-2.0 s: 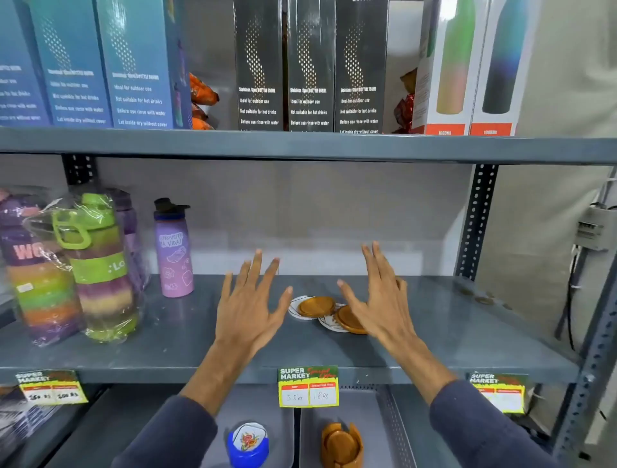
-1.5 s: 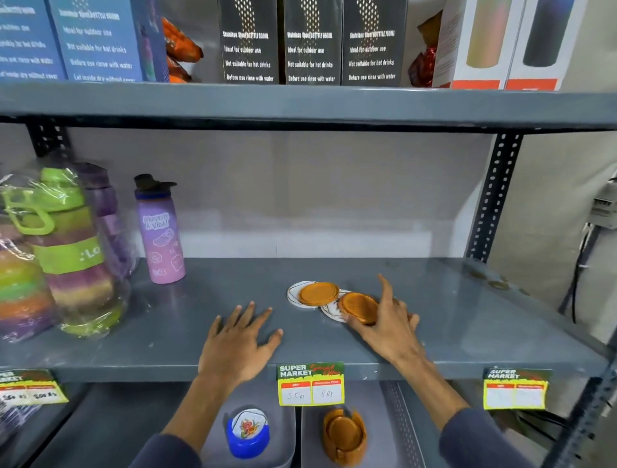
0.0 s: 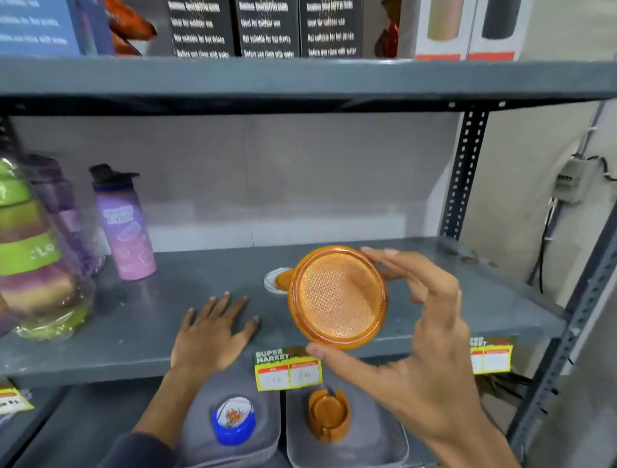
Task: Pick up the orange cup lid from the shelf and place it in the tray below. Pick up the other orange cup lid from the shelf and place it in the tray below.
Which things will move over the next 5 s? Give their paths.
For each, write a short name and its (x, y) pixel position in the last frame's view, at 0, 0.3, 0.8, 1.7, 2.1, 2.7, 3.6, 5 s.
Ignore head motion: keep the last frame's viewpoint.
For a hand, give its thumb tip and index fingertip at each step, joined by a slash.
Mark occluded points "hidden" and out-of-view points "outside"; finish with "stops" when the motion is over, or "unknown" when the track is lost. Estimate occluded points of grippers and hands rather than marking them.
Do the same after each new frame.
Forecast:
orange cup lid: (337, 296) (345, 402) (339, 419) (325, 410) stops
orange cup lid: (285, 280) (285, 280) (285, 280) (285, 280) (285, 280) (285, 280) (292, 250) (335, 278)
right hand: (319, 345)/(374, 253) (331, 463)/(362, 373) (327, 444)/(342, 418) (321, 428)/(332, 388) (332, 397)/(337, 378) (310, 297)/(332, 257) (283, 282)/(312, 225) (369, 263)/(315, 260)

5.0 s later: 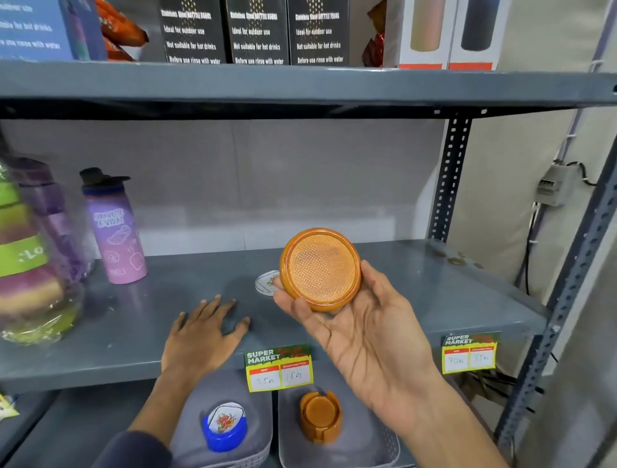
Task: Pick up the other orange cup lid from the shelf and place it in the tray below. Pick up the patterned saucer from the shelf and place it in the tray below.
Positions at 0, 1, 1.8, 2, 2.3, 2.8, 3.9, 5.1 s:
orange cup lid: (320, 269) (329, 407) (319, 409) stops
white floral patterned saucer: (311, 290) (311, 290) (311, 290) (311, 290) (311, 290) (311, 290) (309, 225) (218, 448)
right hand: (356, 260)/(303, 257) (336, 393)/(334, 397) (333, 411)/(332, 407) (330, 407)/(332, 403) (327, 369)/(333, 372) (314, 308)/(320, 306) (277, 269)/(343, 208) outside/(224, 439)

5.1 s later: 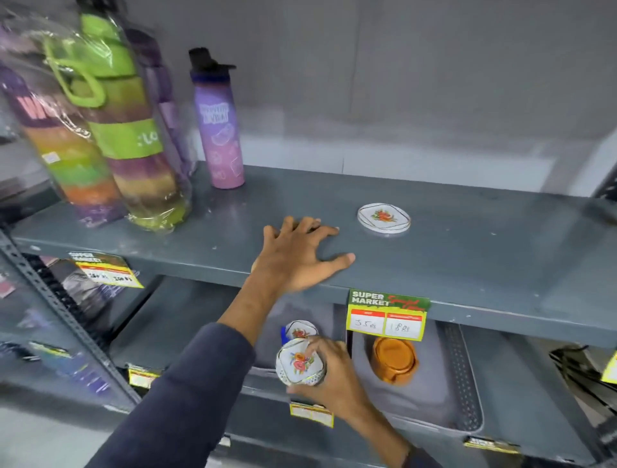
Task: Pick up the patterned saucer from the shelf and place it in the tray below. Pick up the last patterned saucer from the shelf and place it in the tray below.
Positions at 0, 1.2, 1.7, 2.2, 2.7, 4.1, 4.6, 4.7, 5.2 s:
white floral patterned saucer: (300, 363) (302, 325) (298, 333) (300, 332) (300, 332) (300, 332) (300, 332) (300, 332) hidden
white floral patterned saucer: (384, 218) (384, 218) (384, 218) (384, 218) (384, 218) (351, 284) (312, 330) (314, 322) (308, 323)
left hand: (352, 256)/(337, 230) (349, 253)/(335, 225) (349, 252)/(335, 226) (349, 252)/(336, 227) (348, 254)/(334, 228) (339, 254)/(319, 217) (345, 247)/(330, 223) (343, 245)/(329, 222) (340, 242)/(326, 221)
right hand: (288, 394)/(306, 357) (292, 343)/(307, 319) (287, 353)/(303, 316) (279, 372)/(286, 331) (353, 214)/(387, 165) (323, 343)/(407, 260) (307, 359)/(320, 327) (306, 352)/(317, 326) unknown

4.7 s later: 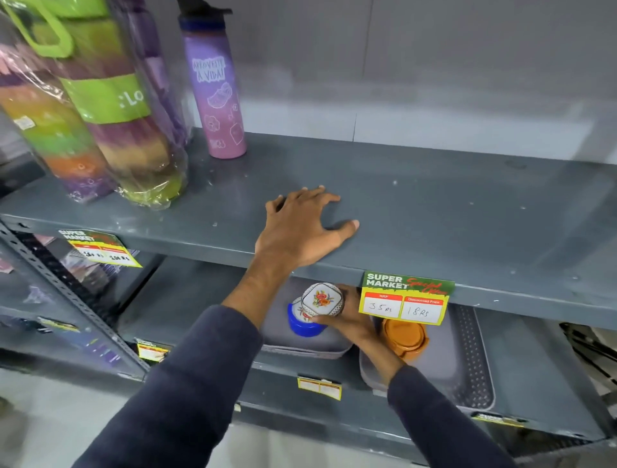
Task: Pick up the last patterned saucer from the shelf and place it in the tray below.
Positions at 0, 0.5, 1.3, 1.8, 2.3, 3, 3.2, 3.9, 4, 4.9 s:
white floral patterned saucer: (322, 300) (316, 300) (307, 301) (308, 301) (307, 301) (304, 308) (303, 308) (298, 312) (300, 310) (325, 312)

